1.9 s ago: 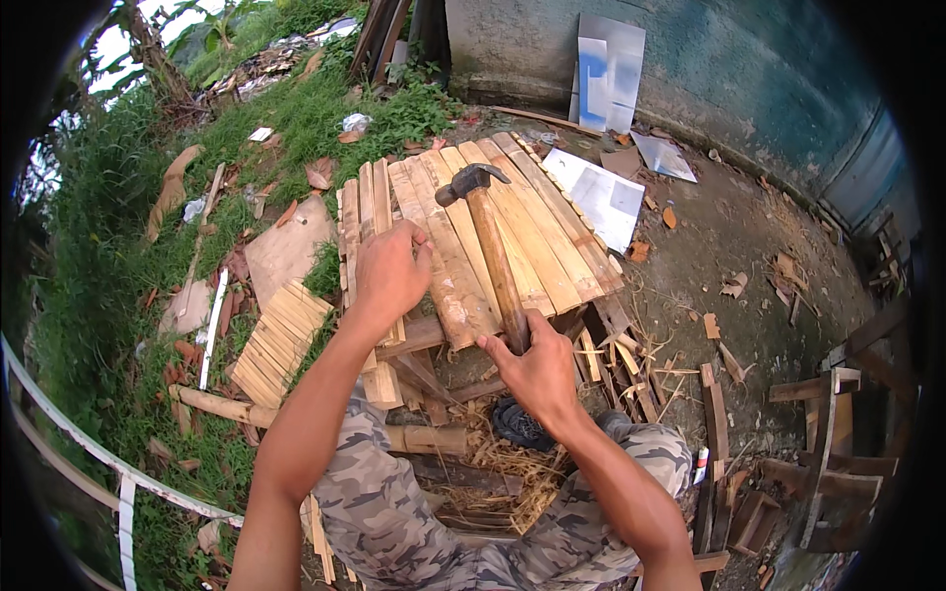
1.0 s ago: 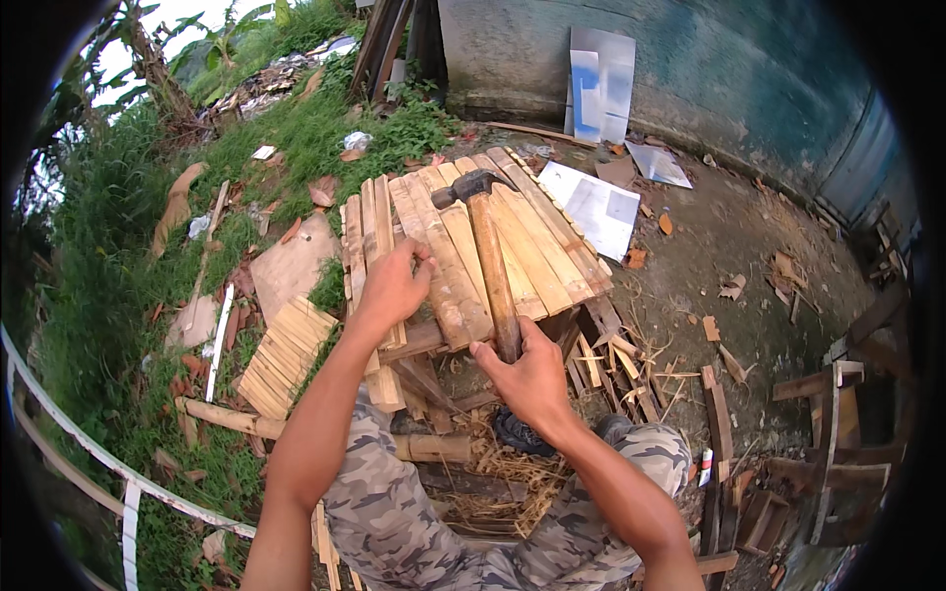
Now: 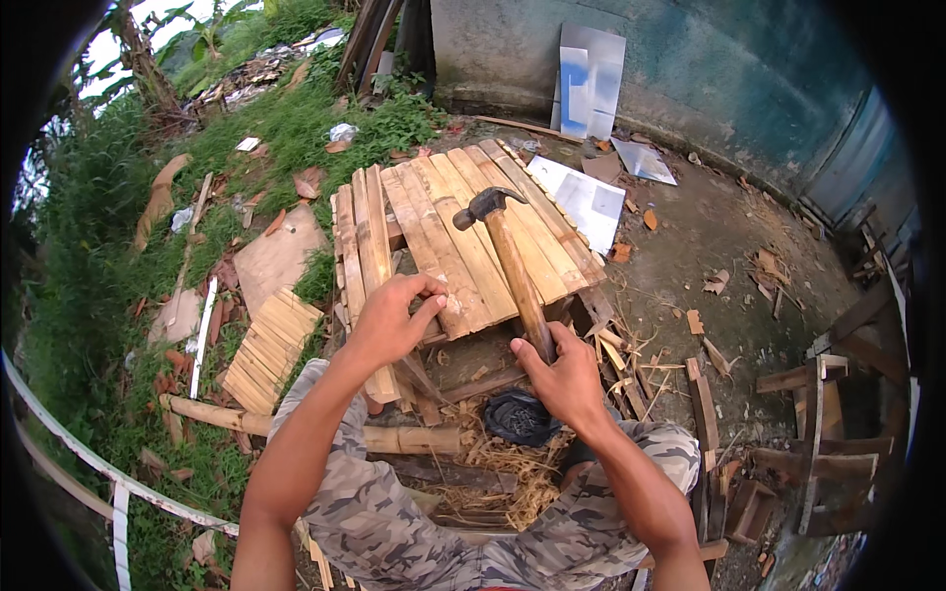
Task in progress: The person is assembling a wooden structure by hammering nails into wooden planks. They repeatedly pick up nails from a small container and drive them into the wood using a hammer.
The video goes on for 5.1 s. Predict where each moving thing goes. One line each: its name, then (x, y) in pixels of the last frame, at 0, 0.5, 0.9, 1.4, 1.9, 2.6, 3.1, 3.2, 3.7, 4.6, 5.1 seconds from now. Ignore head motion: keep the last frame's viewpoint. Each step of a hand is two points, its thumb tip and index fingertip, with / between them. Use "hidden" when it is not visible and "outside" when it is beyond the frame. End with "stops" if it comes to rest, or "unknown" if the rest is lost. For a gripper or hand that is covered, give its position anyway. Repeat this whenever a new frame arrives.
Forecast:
claw hammer with wooden handle: (508, 257) (527, 287) (532, 302) (516, 311) (510, 313) (530, 311) (530, 324) (526, 317) (515, 306) (495, 324) (494, 325)
left hand: (441, 302)/(438, 295) (441, 305)/(438, 300) (447, 305)/(446, 300) (452, 307)/(450, 303) (452, 308)/(450, 303) (450, 310)/(451, 304) (446, 246)/(423, 222) (458, 236)/(426, 210) (467, 239)/(435, 212) (448, 308)/(444, 300) (451, 310)/(452, 299)
right hand: (517, 344)/(532, 346) (533, 371)/(551, 370) (544, 394)/(563, 396) (535, 406)/(553, 398) (540, 411)/(558, 397) (550, 411)/(568, 394) (548, 416)/(565, 402) (548, 415)/(566, 400) (542, 410)/(560, 389) (530, 418)/(545, 399) (536, 414)/(555, 394)

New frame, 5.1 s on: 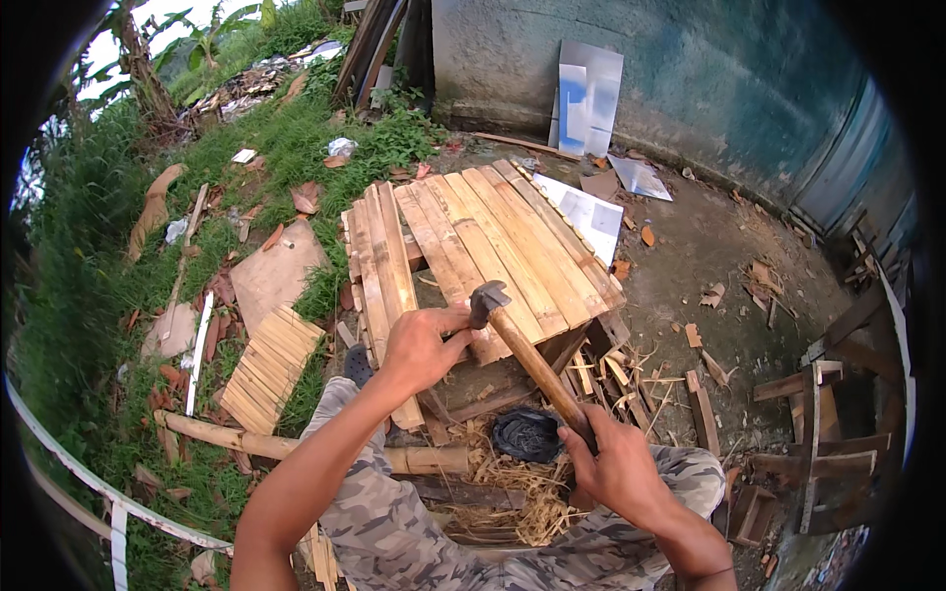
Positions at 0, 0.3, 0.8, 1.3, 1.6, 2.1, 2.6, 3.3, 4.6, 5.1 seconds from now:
claw hammer with wooden handle: (522, 349) (530, 344) (534, 338) (583, 325) (556, 337) (555, 323) (592, 265) (570, 279) (539, 336) (535, 337)
left hand: (474, 333)/(473, 322) (475, 335)/(475, 324) (476, 334)/(476, 319) (462, 285)/(435, 265) (474, 249)/(429, 229) (478, 251)/(447, 224) unknown
right hand: (566, 434)/(582, 413) (575, 427)/(592, 412) (575, 425)/(596, 420) (575, 423)/(581, 407) (569, 424)/(569, 417) (569, 407)/(574, 383) (589, 351)/(596, 323) (594, 359)/(601, 343) (556, 395)/(568, 373) (555, 396)/(567, 384)

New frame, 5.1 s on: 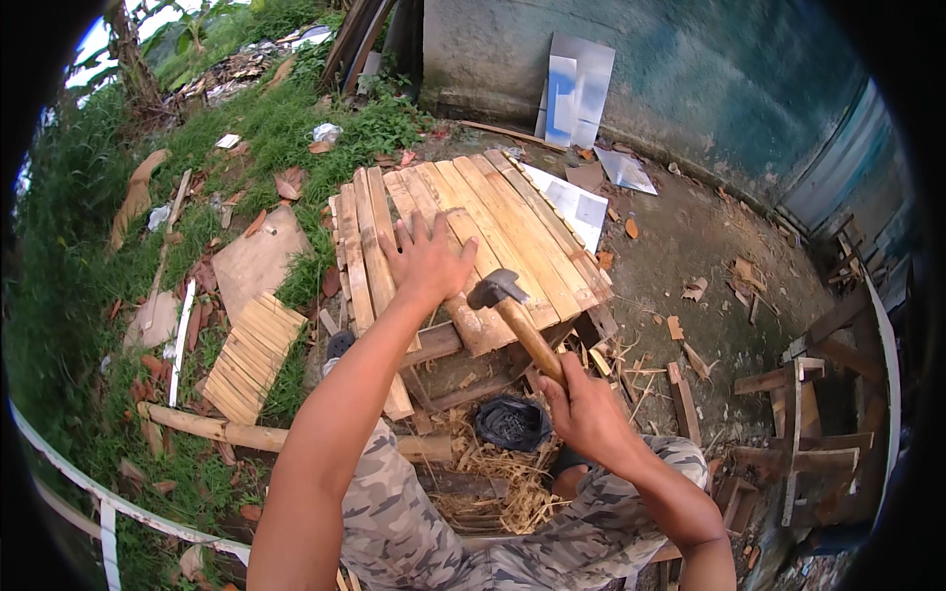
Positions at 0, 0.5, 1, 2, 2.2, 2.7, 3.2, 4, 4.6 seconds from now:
claw hammer with wooden handle: (522, 325) (516, 317) (538, 300) (586, 280) (587, 284) (610, 289) (610, 293) stops
right hand: (541, 384)/(554, 373) (535, 382)/(552, 368) (555, 349)/(565, 357) (594, 325)/(598, 332) (596, 326)/(601, 329) (617, 337)/(622, 334) (618, 340)/(624, 346) stops

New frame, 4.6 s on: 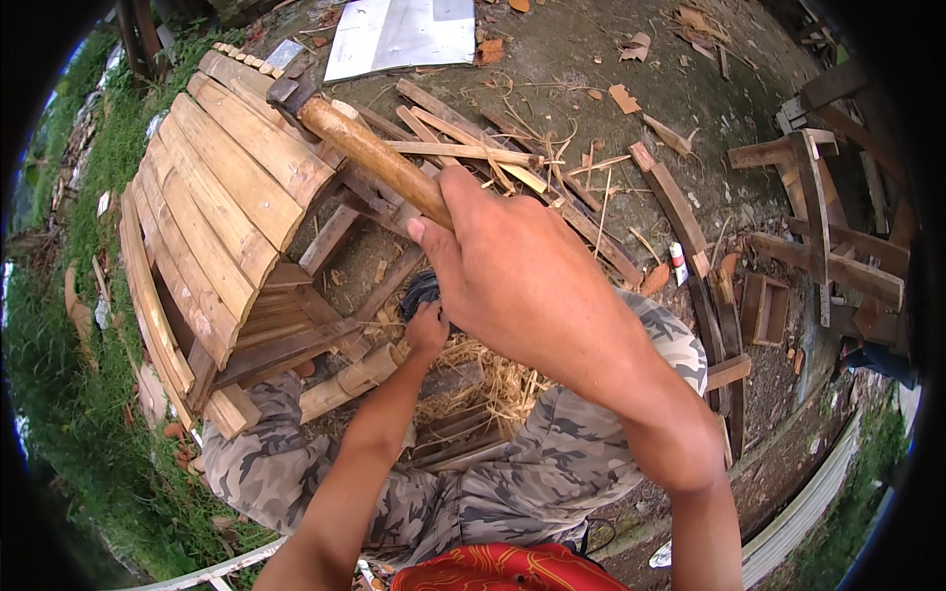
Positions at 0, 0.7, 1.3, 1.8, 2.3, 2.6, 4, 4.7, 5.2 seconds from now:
left hand: (444, 315)/(442, 306) (459, 317)/(451, 311) (458, 301)/(456, 307) (464, 297)/(455, 303) (459, 299)/(453, 302) (458, 298)/(454, 299) (447, 303)/(442, 303) (395, 308)/(393, 308) (423, 309)/(418, 297)
right hand: (428, 230)/(464, 221) (427, 230)/(462, 221) (431, 235)/(460, 229) (419, 237)/(449, 231) (416, 234)/(449, 227) (419, 239)/(448, 233) (425, 223)/(461, 216) (413, 231)/(451, 216) (424, 228)/(459, 214)

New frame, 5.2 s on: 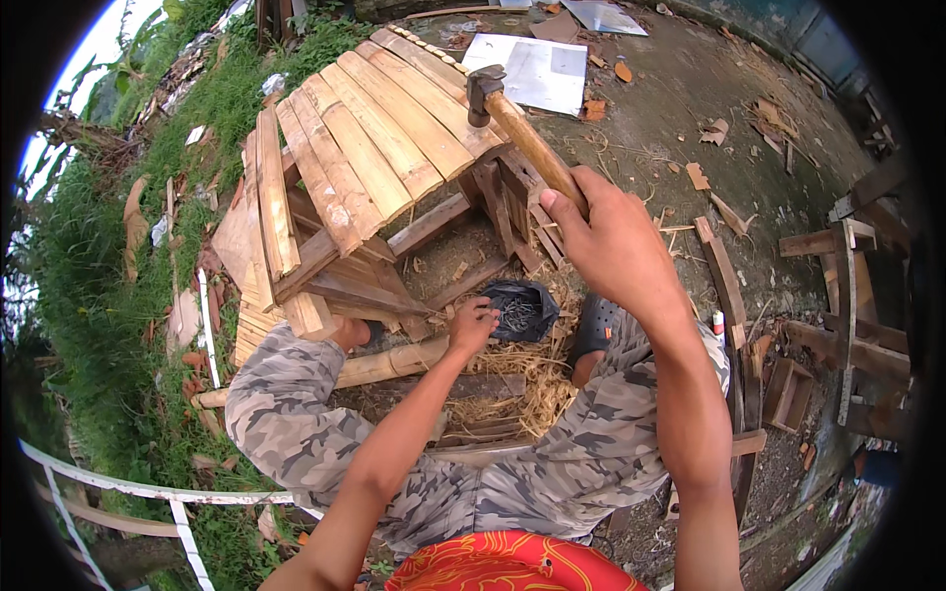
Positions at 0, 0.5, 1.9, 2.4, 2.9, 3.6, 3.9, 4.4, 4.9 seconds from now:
claw hammer with wooden handle: (523, 137) (607, 136) hidden (622, 155) (615, 157) (611, 160) (612, 160) (609, 157) (605, 160)
left hand: (489, 311)/(487, 301) (526, 332)/(522, 328) (521, 343)/(518, 342) (507, 340)/(499, 327) (528, 335)/(502, 329) (515, 340)/(506, 329) (503, 332)/(500, 327) (512, 327)/(506, 332) (511, 332)/(511, 335)
right hand: (553, 196)/(572, 202) (626, 202)/(637, 211) unknown

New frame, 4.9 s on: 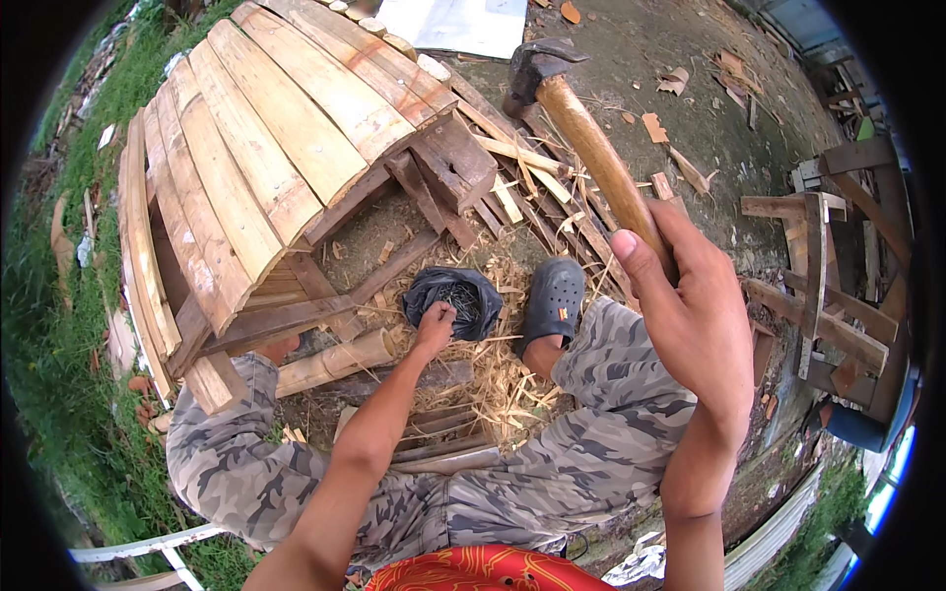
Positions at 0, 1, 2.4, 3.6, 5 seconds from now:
claw hammer with wooden handle: (584, 140) (578, 136) (559, 141) (463, 35) (471, 31)
wooden frame with bamboo slat top: (269, 185) (269, 185) (269, 185) (238, 172) (273, 154)
left hand: (452, 310)/(453, 311) (448, 306)/(449, 299) (458, 300)/(449, 296) (238, 275)/(243, 238) (164, 150)/(175, 134)
right hand: (623, 236)/(632, 230) (613, 231)/(626, 228) (598, 236)/(609, 230) (469, 162)/(498, 127) (431, 176)/(500, 172)

